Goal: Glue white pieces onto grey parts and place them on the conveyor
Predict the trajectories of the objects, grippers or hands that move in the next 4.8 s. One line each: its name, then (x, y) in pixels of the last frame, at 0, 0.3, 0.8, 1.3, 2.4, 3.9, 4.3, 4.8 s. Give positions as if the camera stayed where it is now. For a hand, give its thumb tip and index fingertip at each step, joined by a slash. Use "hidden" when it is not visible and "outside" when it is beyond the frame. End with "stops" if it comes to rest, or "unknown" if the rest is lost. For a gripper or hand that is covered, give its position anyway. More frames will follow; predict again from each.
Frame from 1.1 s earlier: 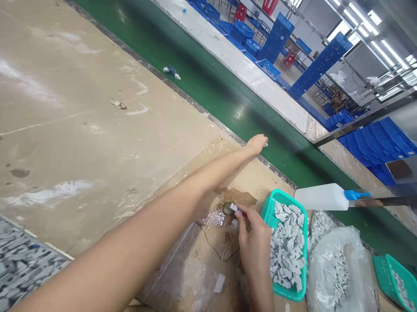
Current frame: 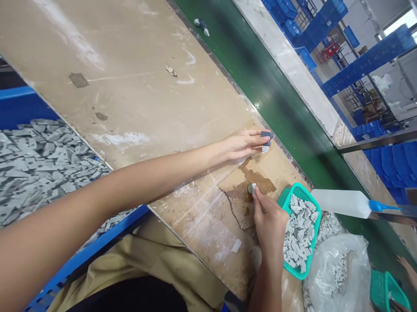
grey plastic part: (266, 137) (268, 144) (278, 165) (292, 193) (296, 192) (316, 133) stops
small white piece: (253, 187) (253, 187) (278, 189) (282, 191) (275, 186) hidden hidden hidden
left hand: (267, 140)/(270, 134) (268, 146)/(274, 139) (272, 171)/(275, 162) (274, 203)/(278, 189) (273, 197)/(276, 188) (266, 113)/(270, 116) (256, 106)/(260, 110) (265, 115)/(271, 118)
right hand: (257, 196)/(252, 188) (256, 196)/(252, 188) (280, 199)/(279, 190) (287, 203)/(284, 192) (280, 204)/(276, 188) (317, 210)/(309, 198) (313, 210)/(306, 197) (313, 211)/(306, 202)

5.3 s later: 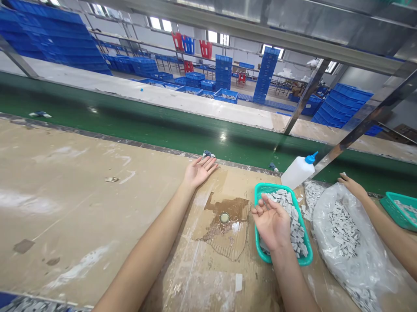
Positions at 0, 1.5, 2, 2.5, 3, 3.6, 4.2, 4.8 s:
grey plastic part: (273, 166) (273, 166) (273, 166) (273, 166) (268, 161) (226, 191) (182, 194) (200, 191)
small white piece: hidden hidden hidden hidden (272, 195) (254, 205) (226, 213) (221, 217)
left hand: (203, 158)/(209, 155) (215, 161)/(215, 163) (222, 162)/(220, 167) (231, 160)/(229, 158) (236, 160)/(235, 152) (210, 185)/(214, 180) (211, 180)/(216, 178) (215, 188)/(216, 181)
right hand: (268, 199)/(266, 196) (267, 199)/(264, 198) (290, 196)/(283, 191) (276, 205)/(270, 203) (276, 198)/(270, 192) (259, 208)/(252, 204) (229, 220)/(227, 214) (226, 222)/(222, 217)

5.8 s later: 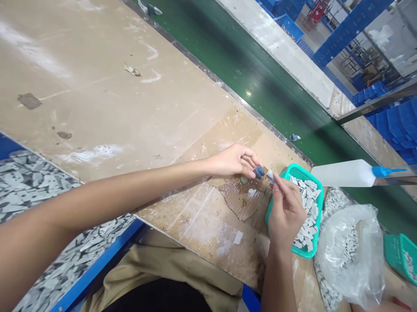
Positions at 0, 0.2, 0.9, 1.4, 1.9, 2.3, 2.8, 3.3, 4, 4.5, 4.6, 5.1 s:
grey plastic part: (259, 172) (260, 175) (262, 177) (261, 178) (262, 176) (253, 163) (241, 87) (216, 66) stops
grey plastic part: (295, 137) (295, 137) (295, 137) (295, 137) (295, 137) (295, 137) (295, 137) (278, 99) (308, 174) (268, 157) (265, 152) (253, 152)
small white piece: (270, 174) (265, 174) (265, 173) (264, 175) (276, 182) (270, 164) hidden hidden hidden hidden hidden hidden
small white piece: hidden hidden hidden hidden hidden hidden hidden (295, 182) (303, 189) (258, 180) (252, 179) (247, 178)
left hand: (255, 181)/(259, 169) (257, 185)/(260, 173) (261, 182)/(264, 173) (263, 184)/(264, 175) (264, 179)/(274, 182) (271, 172)/(263, 161) (249, 91)/(242, 74) (251, 100)/(249, 95) (272, 170)/(260, 157) (261, 166)/(257, 157) (260, 162)/(259, 155) (255, 159)/(257, 147)
right hand: (277, 186)/(275, 174) (274, 187)/(271, 173) (274, 188)/(271, 173) (274, 194)/(269, 178) (315, 195)/(327, 179) (288, 188)/(291, 179) (289, 189)/(287, 182) (296, 186)/(293, 181) (308, 191)/(301, 185) (267, 185)/(257, 176) (260, 184)/(252, 176) (250, 183)/(245, 180)

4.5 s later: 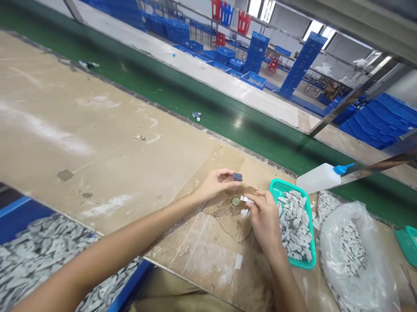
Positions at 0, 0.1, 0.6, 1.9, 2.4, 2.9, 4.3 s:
grey plastic part: (237, 177) (235, 174) (231, 176) (237, 194) (238, 195) (238, 194) (242, 129)
small white piece: (244, 198) (240, 199) (236, 199) (244, 193) (243, 193) (239, 192) hidden
left hand: (242, 185)/(239, 179) (240, 182)/(240, 177) (237, 181)/(239, 171) (241, 205)/(242, 195) (241, 203)/(242, 195) (240, 201)/(241, 193) (230, 131)/(235, 130)
right hand: (252, 200)/(243, 195) (247, 201)/(240, 196) (239, 203)/(235, 202) (253, 199)/(247, 191) (255, 201)/(244, 191) (254, 207)/(238, 193) (272, 220)/(267, 212)

